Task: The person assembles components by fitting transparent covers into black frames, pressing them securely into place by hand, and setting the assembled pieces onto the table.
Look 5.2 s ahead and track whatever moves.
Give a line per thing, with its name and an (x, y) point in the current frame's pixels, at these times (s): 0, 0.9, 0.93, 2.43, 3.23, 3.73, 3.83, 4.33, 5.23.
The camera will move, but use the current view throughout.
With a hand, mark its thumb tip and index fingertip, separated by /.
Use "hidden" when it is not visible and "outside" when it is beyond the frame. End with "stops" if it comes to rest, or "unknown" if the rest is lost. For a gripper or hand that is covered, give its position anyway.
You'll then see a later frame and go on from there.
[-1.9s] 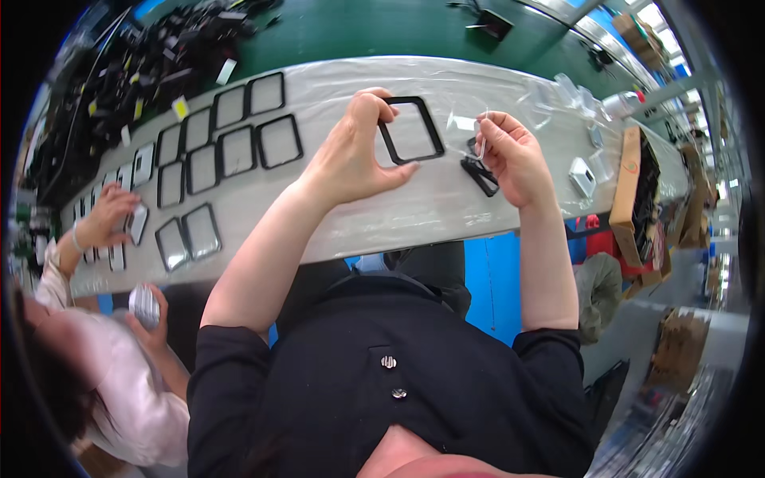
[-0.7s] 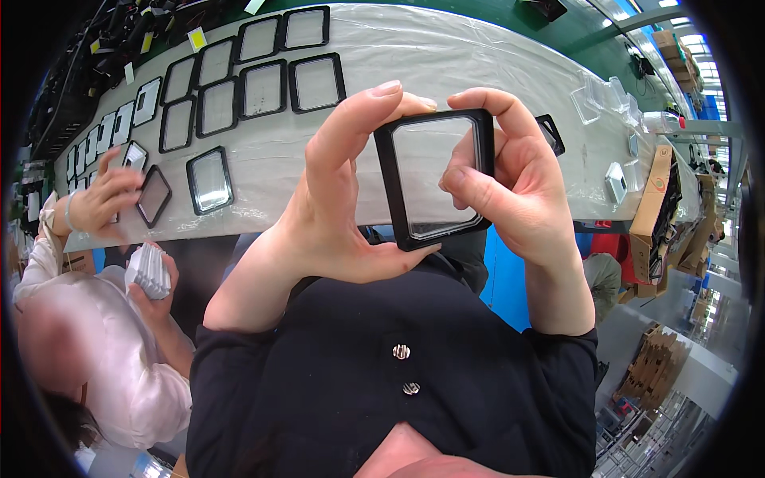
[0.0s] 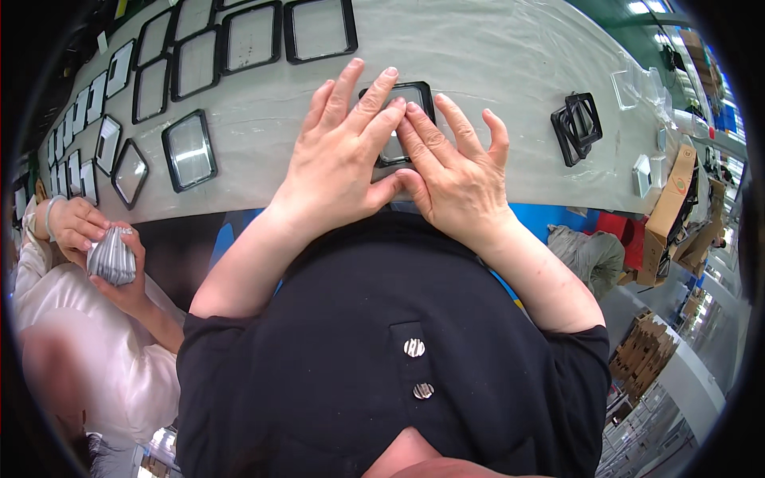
black plastic frame: (397, 123) (231, 140) stops
transparent cover: (397, 123) (231, 140) stops
black plastic frame: (582, 118) (582, 118) (582, 118) (504, 153) (507, 164) (420, 122) (419, 124) (316, 117) (283, 113)
transparent cover: (625, 90) (625, 90) (625, 90) (493, 151) (500, 163) (419, 122) (418, 124) (316, 116) (283, 113)
black plastic frame: (570, 133) (570, 133) (570, 133) (570, 133) (570, 133) (570, 133) (570, 133) (570, 133) (551, 118)
left hand: (399, 172)/(400, 97) (362, 131)/(404, 67) (431, 132)/(486, 86) (471, 206)/(528, 40) (471, 226)/(524, 32) (412, 161)/(420, 54) (407, 160)/(421, 67) (319, 156)/(318, 99) (532, 136)/(571, 95)
right hand: (398, 172)/(405, 122) (612, 111)/(626, 102) (608, 104)/(623, 96) (511, 149)/(512, 72) (502, 155)/(504, 68) (419, 181)/(431, 127) (411, 177)/(421, 132) (514, 180)/(516, 145) (613, 129)/(625, 115)

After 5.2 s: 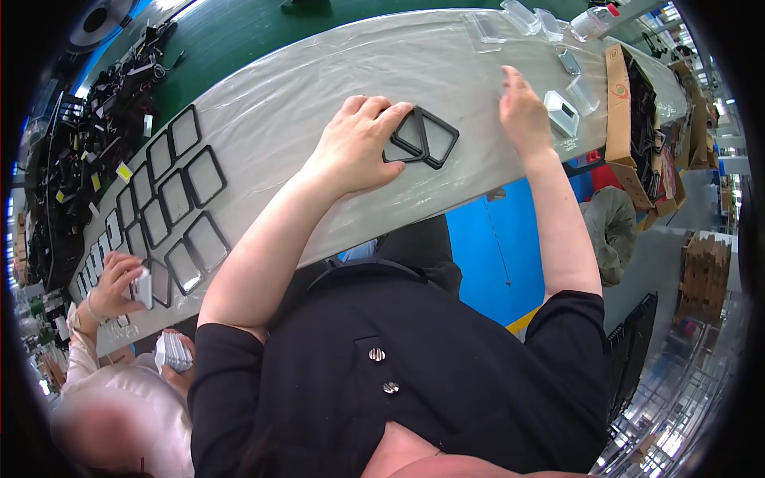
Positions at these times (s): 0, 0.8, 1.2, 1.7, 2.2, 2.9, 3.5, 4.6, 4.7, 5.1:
black plastic frame: (404, 134) (291, 213) (268, 246) (276, 230) (273, 237) (297, 204) (305, 193) (216, 106) stops
transparent cover: hidden (302, 205) (277, 236) (279, 228) (275, 236) (297, 204) (305, 193) (216, 106) stops
black plastic frame: (433, 137) (433, 137) (433, 137) (433, 137) (433, 137) (433, 137) (433, 137) (425, 141) (409, 139) (411, 144)
transparent cover: hidden hidden hidden hidden hidden hidden (418, 33) (483, 35) (486, 39) (463, 115)
left hand: (395, 161)/(406, 101) (326, 254)/(231, 168) (326, 281)/(192, 222) (321, 253)/(200, 210) (322, 265)/(184, 223) (310, 232)/(238, 177) (308, 218)/(294, 185) (407, 170)/(406, 141) (406, 172)/(394, 142) (408, 155)/(385, 126)
right hand: (498, 92)/(501, 69) (307, 197)/(312, 150) (275, 237)/(273, 164) (271, 228)/(268, 159) (263, 248)/(268, 180) (298, 207)/(307, 149) (305, 224)/(302, 196) (470, 50)/(482, 34) (476, 54)/(485, 35) (458, 99)/(458, 90)

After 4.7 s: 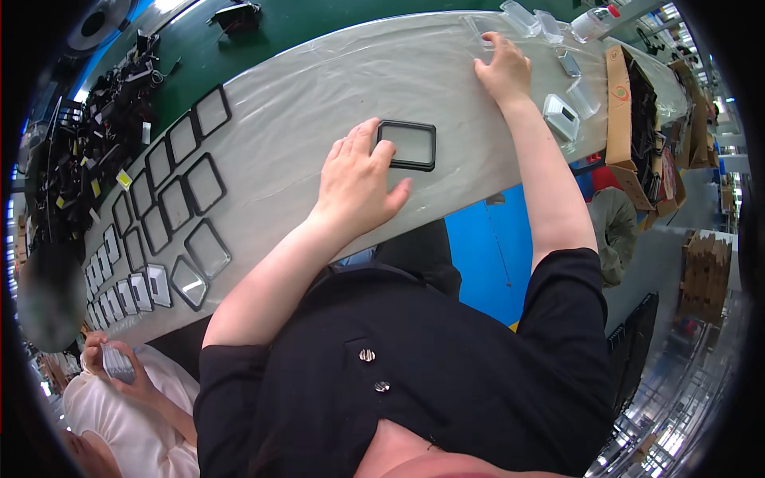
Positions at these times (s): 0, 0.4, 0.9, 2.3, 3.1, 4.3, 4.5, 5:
black plastic frame: (406, 146) (404, 153) (379, 168) (234, 273) (285, 209) (248, 234) (251, 238) (259, 245)
transparent cover: (484, 42) (460, 121) (407, 145) (258, 256) (280, 211) (273, 232) (275, 236) (306, 235)
left hand: (403, 179)/(391, 149) (405, 162)/(382, 133) (389, 187)/(359, 142) (307, 282)/(198, 248) (309, 233)/(273, 186) (309, 270)/(217, 195) (309, 274)/(218, 199) (305, 271)/(252, 204)
right hand: (474, 57)/(483, 38) (455, 105)/(455, 95) (422, 128)/(409, 114) (263, 241)/(269, 164) (316, 238)/(313, 191) (281, 225)/(286, 167) (286, 228)/(286, 170) (316, 194)/(293, 178)

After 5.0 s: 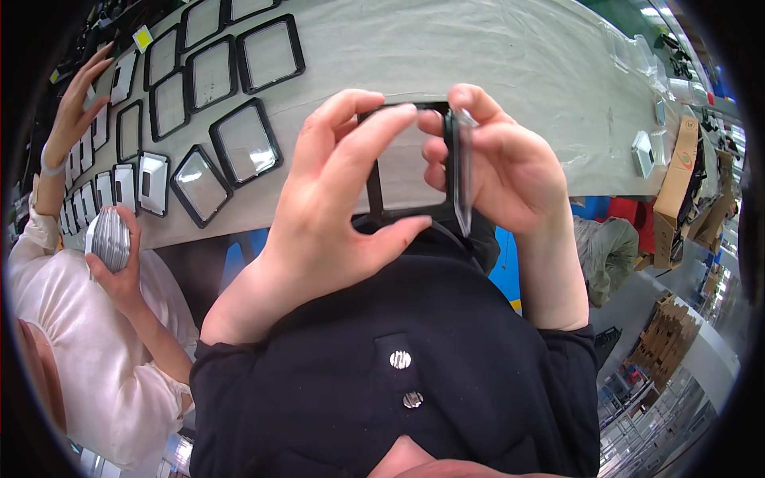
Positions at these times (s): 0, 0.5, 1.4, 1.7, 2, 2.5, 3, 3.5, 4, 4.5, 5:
black plastic frame: (409, 163) (428, 125) (450, 146) (445, 164) (435, 172) (434, 176) (406, 132) (405, 128) outside outside outside
transparent cover: (463, 171) (475, 142) (468, 154) (449, 173) (439, 175) (435, 177) (406, 132) (405, 128) outside outside outside
left hand: (409, 211)/(402, 95) (417, 170)/(428, 71) (434, 203)/(389, 53) (436, 224)/(380, 58) (437, 229)/(367, 58) (439, 237)/(371, 58) (417, 174)/(376, 67) (396, 166)/(399, 109) outside (386, 50)/outside (401, 161)/(422, 131)
right hand: (477, 123)/(450, 89) (488, 100)/(475, 91) (478, 131)/(493, 106) (460, 145)/(470, 92) (447, 150)/(475, 87) (446, 145)/(461, 85) (421, 154)/(446, 97) (388, 180)/(411, 128) (523, 192)/(527, 157) (687, 212)/(697, 223) (660, 187)/(673, 203)

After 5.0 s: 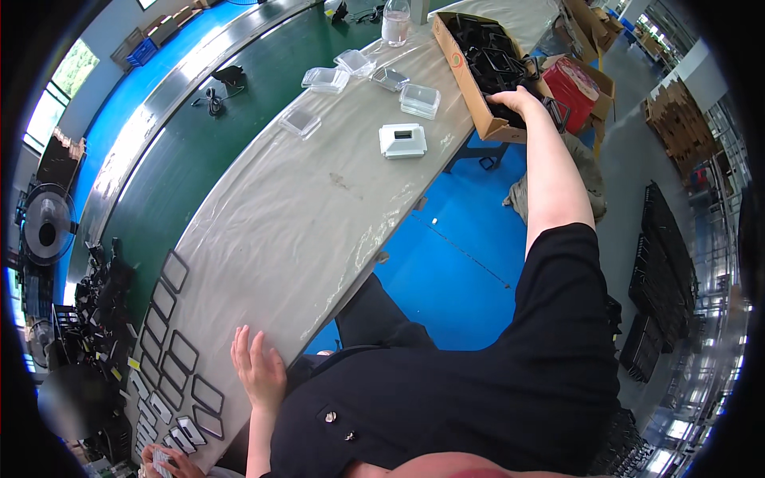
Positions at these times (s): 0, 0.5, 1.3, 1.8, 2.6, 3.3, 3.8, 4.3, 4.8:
bunch of black frames: (504, 81) (498, 80) (490, 77) (490, 74) (494, 73) (507, 56) (308, 154) (277, 227) (289, 227)
black plastic frame: hidden hidden hidden hidden hidden hidden hidden (235, 251) (242, 280)
transparent cover: (300, 122) (300, 122) (300, 122) (300, 122) (300, 122) (300, 122) (300, 122) (300, 122) (319, 105)
black plastic frame: hidden hidden hidden hidden hidden hidden hidden (259, 252) (245, 285)
left hand: (270, 353)/(259, 333) (266, 355)/(262, 338) (269, 356)/(261, 338) (269, 358)/(262, 340) (268, 358)/(260, 340) (267, 355)/(258, 338) (273, 351)/(261, 335) (257, 291)/(232, 264) (249, 296)/(232, 294)
right hand: (486, 101)/(518, 85) (482, 99)/(517, 77) (477, 88)/(516, 59) (480, 90)/(499, 59) (483, 86)/(497, 60) (507, 56)/(517, 36) (342, 141)/(301, 119) (318, 226)/(260, 207) (312, 118)/(325, 95)

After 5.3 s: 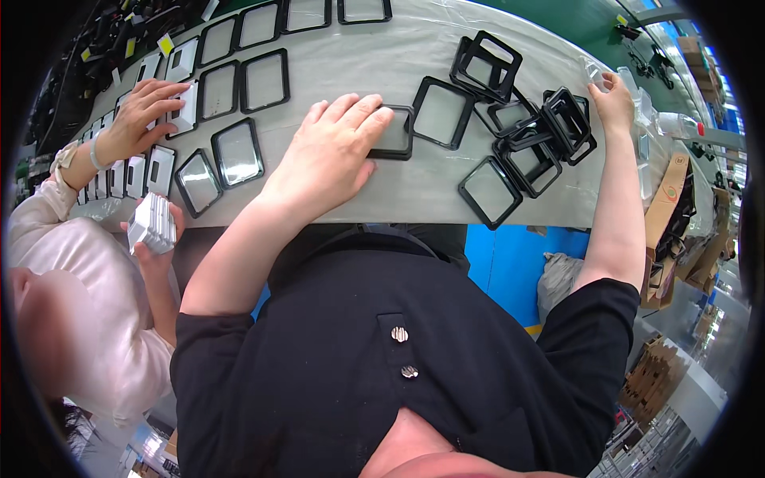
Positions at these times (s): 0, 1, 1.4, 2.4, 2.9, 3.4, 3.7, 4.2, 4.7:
black plastic frame: (385, 131) (357, 181) (357, 203) (342, 169) (350, 162) (322, 53) stops
transparent cover: (596, 76) (359, 181) (345, 207) (340, 170) (349, 162) (322, 53) stops
black plastic frame: (441, 112) (441, 112) (441, 112) (441, 112) (441, 112) (441, 112) (433, 120) (413, 146) (381, 182)
transparent cover: hidden hidden hidden hidden hidden (599, 82) (594, 74) (434, 146) (387, 179)
left hand: (367, 155)/(385, 108) (349, 226)/(311, 106) (341, 252)/(267, 113) (344, 202)/(307, 113) (339, 193)/(341, 138) (397, 132)/(421, 81) (407, 149)/(420, 101) (396, 192)/(377, 81) (370, 225)/(322, 103)
right hand: (590, 81)/(601, 74) (377, 162)/(399, 107) (345, 196)/(367, 108) (347, 162)/(356, 102) (348, 194)/(348, 161) (612, 111)/(615, 105) (588, 82)/(593, 71) (464, 143)/(475, 111) (380, 173)/(404, 109)

